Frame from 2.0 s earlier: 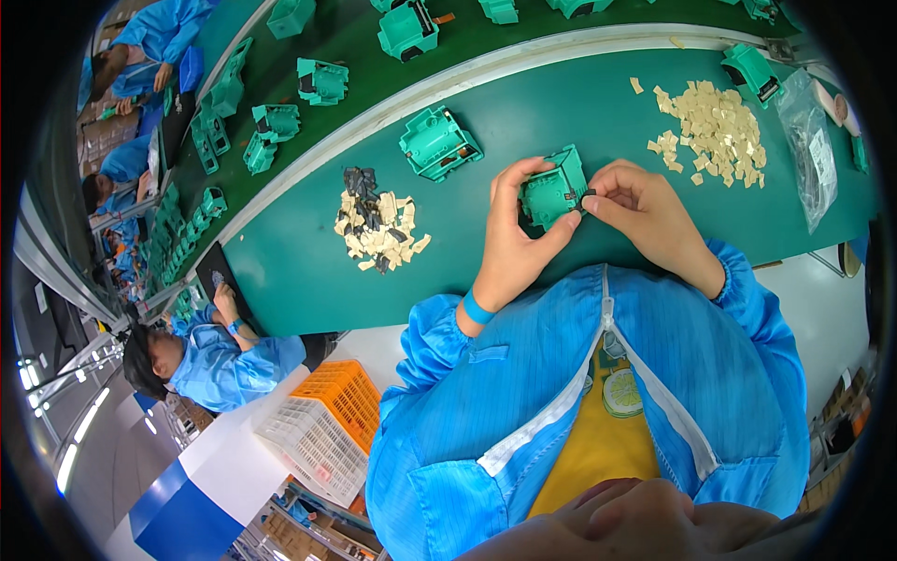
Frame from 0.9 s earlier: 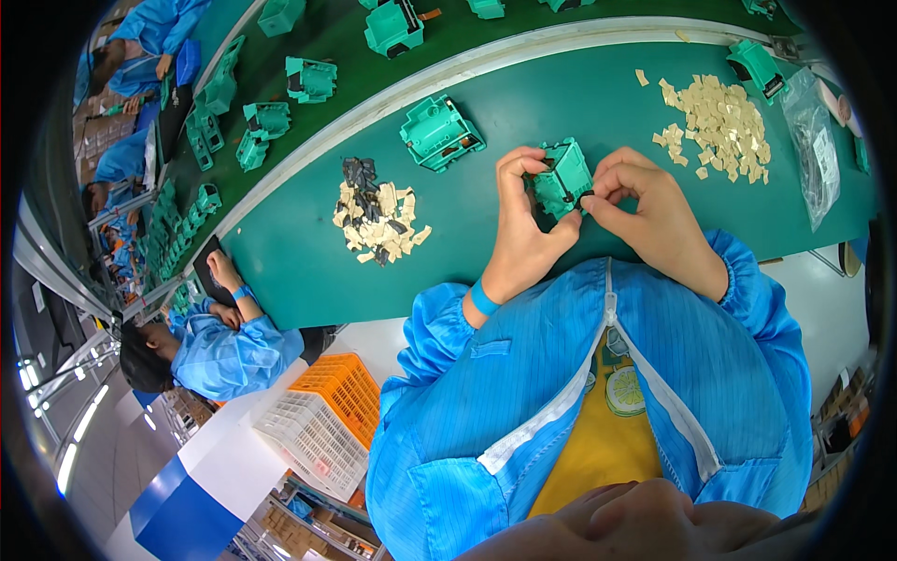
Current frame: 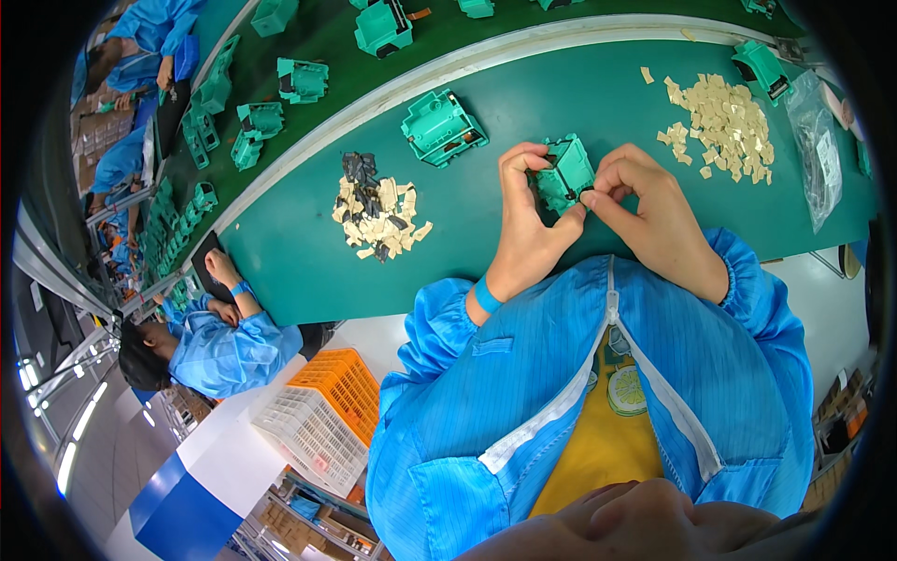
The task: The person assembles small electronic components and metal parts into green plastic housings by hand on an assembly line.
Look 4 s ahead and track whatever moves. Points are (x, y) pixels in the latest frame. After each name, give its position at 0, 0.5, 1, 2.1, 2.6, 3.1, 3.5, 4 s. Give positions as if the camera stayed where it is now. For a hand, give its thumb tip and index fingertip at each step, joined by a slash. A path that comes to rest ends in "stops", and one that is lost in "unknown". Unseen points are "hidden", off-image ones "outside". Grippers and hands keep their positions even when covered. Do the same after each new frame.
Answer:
green plastic housing: (565, 175) (568, 179) (325, 79) (287, 104) stops
green plastic housing: (443, 128) (443, 128) (443, 128) (443, 128) (443, 128) (443, 128) (476, 120) (593, 118)
green plastic housing: (383, 27) (383, 27) (383, 27) outside (723, 184) (799, 201) stops
green plastic housing: (556, 3) (556, 3) (556, 3) (805, 63) (827, 209) stops
left hand: (570, 208)/(546, 158) (575, 214)/(546, 151) (351, 79)/(309, 69) (393, 6)/outside (747, 213)/(757, 198) (741, 180)/(757, 129) (530, 129)/(479, 92) (606, 154)/(568, 96)
right hand: (590, 197)/(603, 198) (594, 176)/(591, 144) (593, 149)/(586, 142) (790, 99)/(795, 79) (819, 161)/(824, 143) (825, 185)/(836, 189) unknown

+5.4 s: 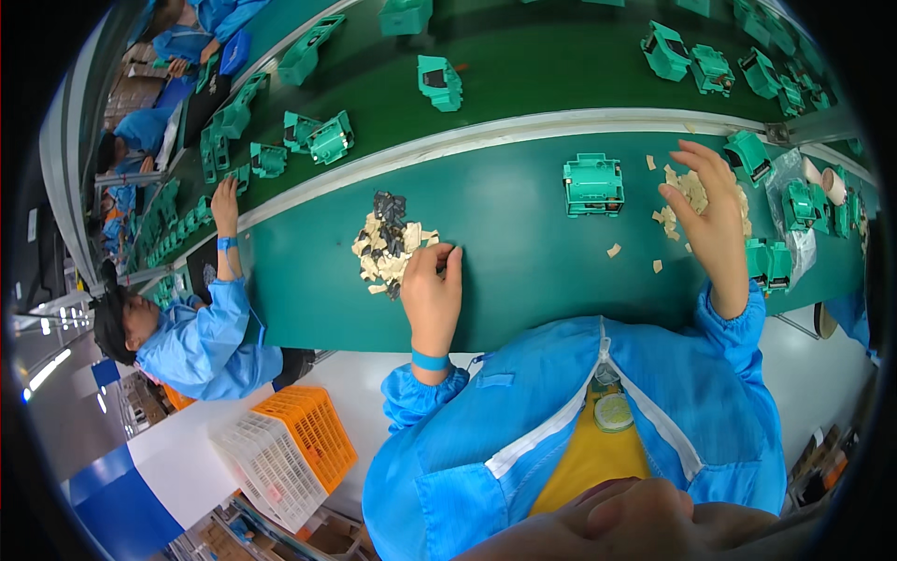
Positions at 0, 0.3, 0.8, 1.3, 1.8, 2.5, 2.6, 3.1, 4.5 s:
green plastic housing: (593, 185) (593, 185) (587, 201) (578, 216) stops
small black flex cable: hidden hidden hidden hidden (394, 251) (534, 235) (581, 234) (668, 230) (702, 225)
left hand: (454, 253)/(447, 252) (424, 256)/(420, 257) (434, 249)/(427, 250) (426, 244)/(427, 246) (406, 237)/(411, 235) (519, 234)/(526, 227) (566, 233)/(573, 231) (653, 236)/(655, 216) (694, 224)/(695, 221)
right hand: (670, 189)/(677, 157) (661, 193)/(666, 156) (614, 220)/(601, 166) (601, 239)/(588, 184) (529, 287)/(523, 268) (546, 257)/(544, 244) (589, 247)/(587, 240) (675, 232)/(672, 229) (709, 230)/(707, 226)

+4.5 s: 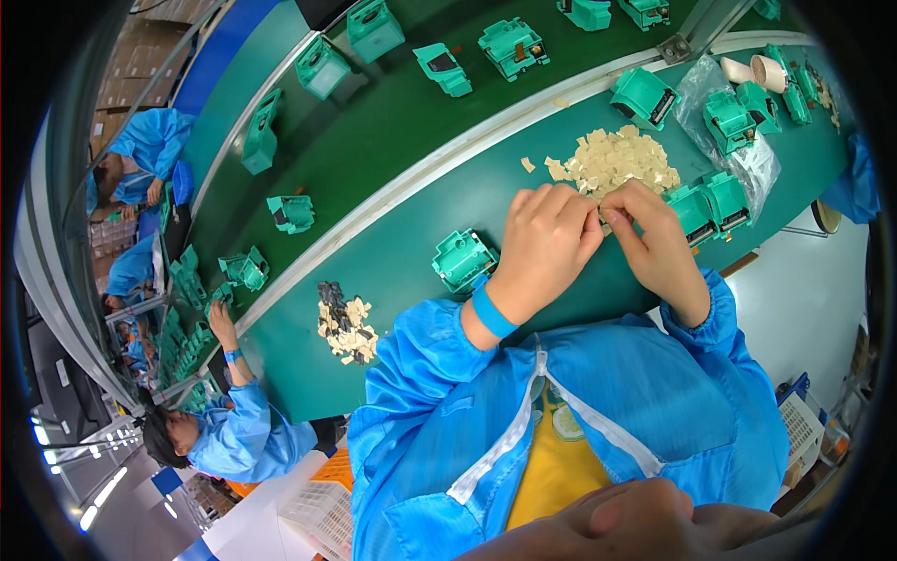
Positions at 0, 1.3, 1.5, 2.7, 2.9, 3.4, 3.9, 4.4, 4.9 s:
green plastic housing: (464, 261) (464, 261) (464, 261) (464, 261) (464, 261) (464, 261) (464, 261) (456, 280) (453, 288)
small black flex cable: (600, 213) (601, 201) (593, 212) (507, 304) (509, 309) (518, 269) (476, 183) (511, 248) (497, 288)
left hand: (590, 217)/(588, 214) (593, 219)/(591, 210) (585, 225)/(584, 216) (494, 315)/(490, 312) (490, 318)/(486, 316) (489, 318)/(480, 319) (483, 301)/(476, 298) (490, 295)/(442, 254) (488, 298)/(483, 292)
right hand: (611, 215)/(608, 212) (614, 206)/(614, 200) (606, 215)/(609, 212) (511, 299)/(527, 305) (510, 297)/(521, 304) (530, 264)/(531, 269) (494, 211)/(488, 188) (518, 251)/(522, 247) (506, 299)/(509, 289)

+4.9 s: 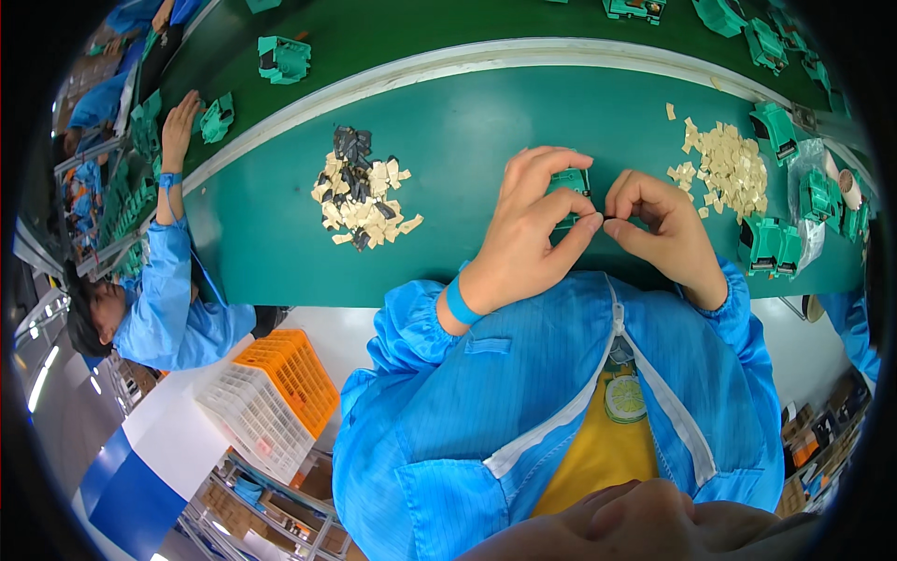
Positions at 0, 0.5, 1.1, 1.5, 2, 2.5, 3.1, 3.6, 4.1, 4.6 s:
small black flex cable: (604, 216) (613, 191) (600, 212) (599, 207) (600, 205) (597, 202) (601, 203) (590, 208) (587, 216) (581, 216)
left hand: (587, 221)/(586, 213) (565, 206)/(561, 161) (567, 218)/(568, 157) (567, 216)/(568, 155) (569, 214)/(568, 156) (567, 211)/(562, 157) (567, 214)/(561, 159) (574, 223)/(559, 145) (566, 233)/(562, 167) (562, 225)/(556, 168)
right hand: (607, 232)/(620, 224) (615, 199)/(618, 195) (599, 217)/(605, 215) (597, 213)/(604, 212) (598, 212)/(606, 209) (598, 211)/(606, 207) (598, 212)/(607, 203) (600, 202)/(608, 202) (595, 220)/(603, 221) (591, 220)/(600, 217)

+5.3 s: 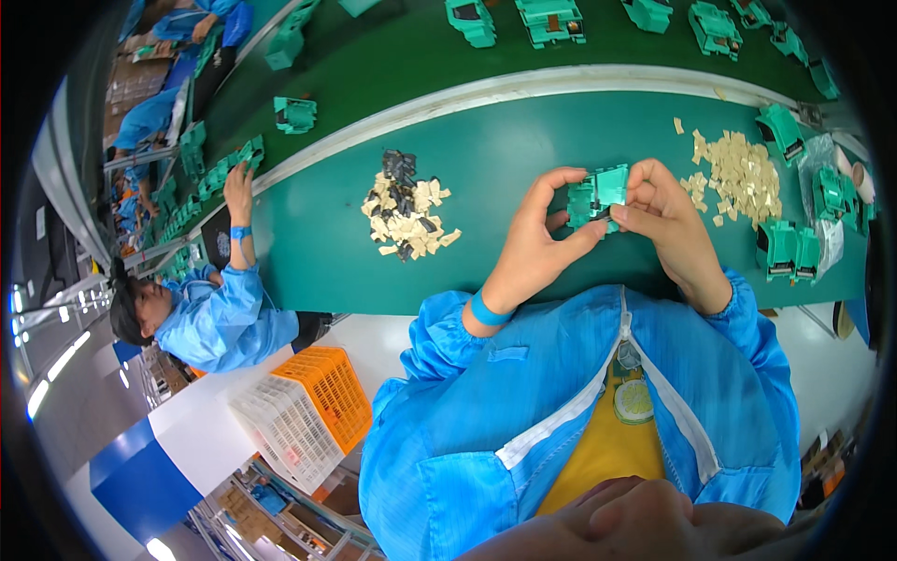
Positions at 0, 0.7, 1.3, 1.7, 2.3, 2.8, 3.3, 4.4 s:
green plastic housing: (597, 198) (382, 56) stops
green plastic housing: (549, 18) (549, 18) (584, 118) (609, 181) (614, 172) stops
small black flex cable: hidden hidden hidden hidden (471, 188) (525, 187) (623, 193) (673, 203)
left hand: (595, 228)/(580, 172) (500, 63)/(466, 44) (437, 192)/(427, 191) (433, 185)/(430, 188) (457, 199)/(459, 189) (464, 190)/(466, 182) (612, 195)/(611, 179) (661, 209)/(665, 200)
right hand: (618, 207)/(627, 188) (602, 108)/(613, 76) (586, 137)/(598, 58) (619, 199)/(633, 142) (503, 213)/(502, 199) (544, 193)/(539, 188) (633, 196)/(632, 191) (682, 211)/(677, 202)

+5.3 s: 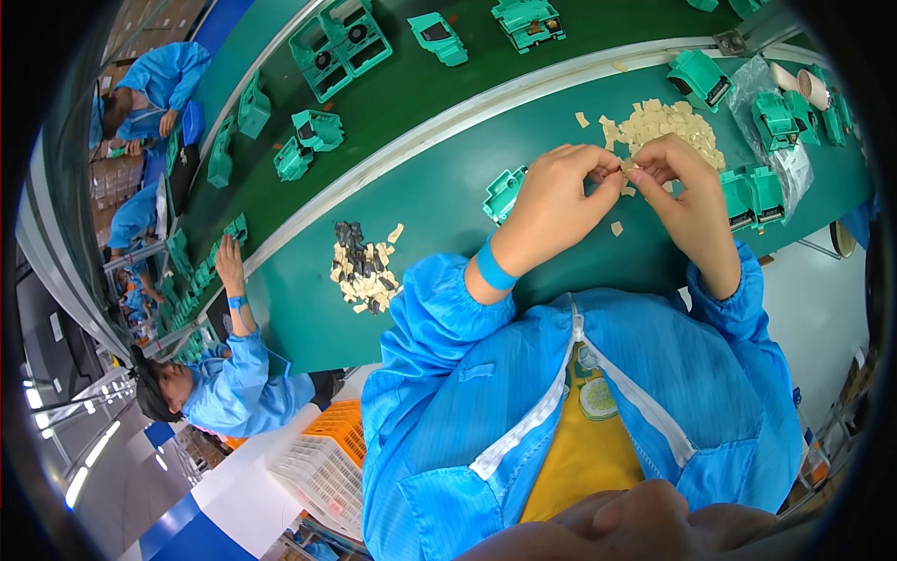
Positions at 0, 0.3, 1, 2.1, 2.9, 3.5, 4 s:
green plastic housing: (509, 195) (509, 195) (509, 195) (509, 195) (509, 195) (516, 200) (520, 216)
small black flex cable: (624, 168) (613, 177) (599, 191) (479, 183) (511, 203) (547, 151) (571, 162)
left hand: (617, 182)/(614, 172) (609, 195)/(606, 184) (592, 209)/(590, 198) (478, 201)/(467, 190) (492, 215)/(492, 197) (521, 211)/(501, 159) (520, 241)/(480, 191)
right hand: (638, 171)/(635, 160) (627, 192)/(624, 180) (618, 193)/(617, 185) (606, 138)/(617, 148) (515, 188)/(528, 202) (552, 144)/(551, 155) (588, 159)/(580, 165)

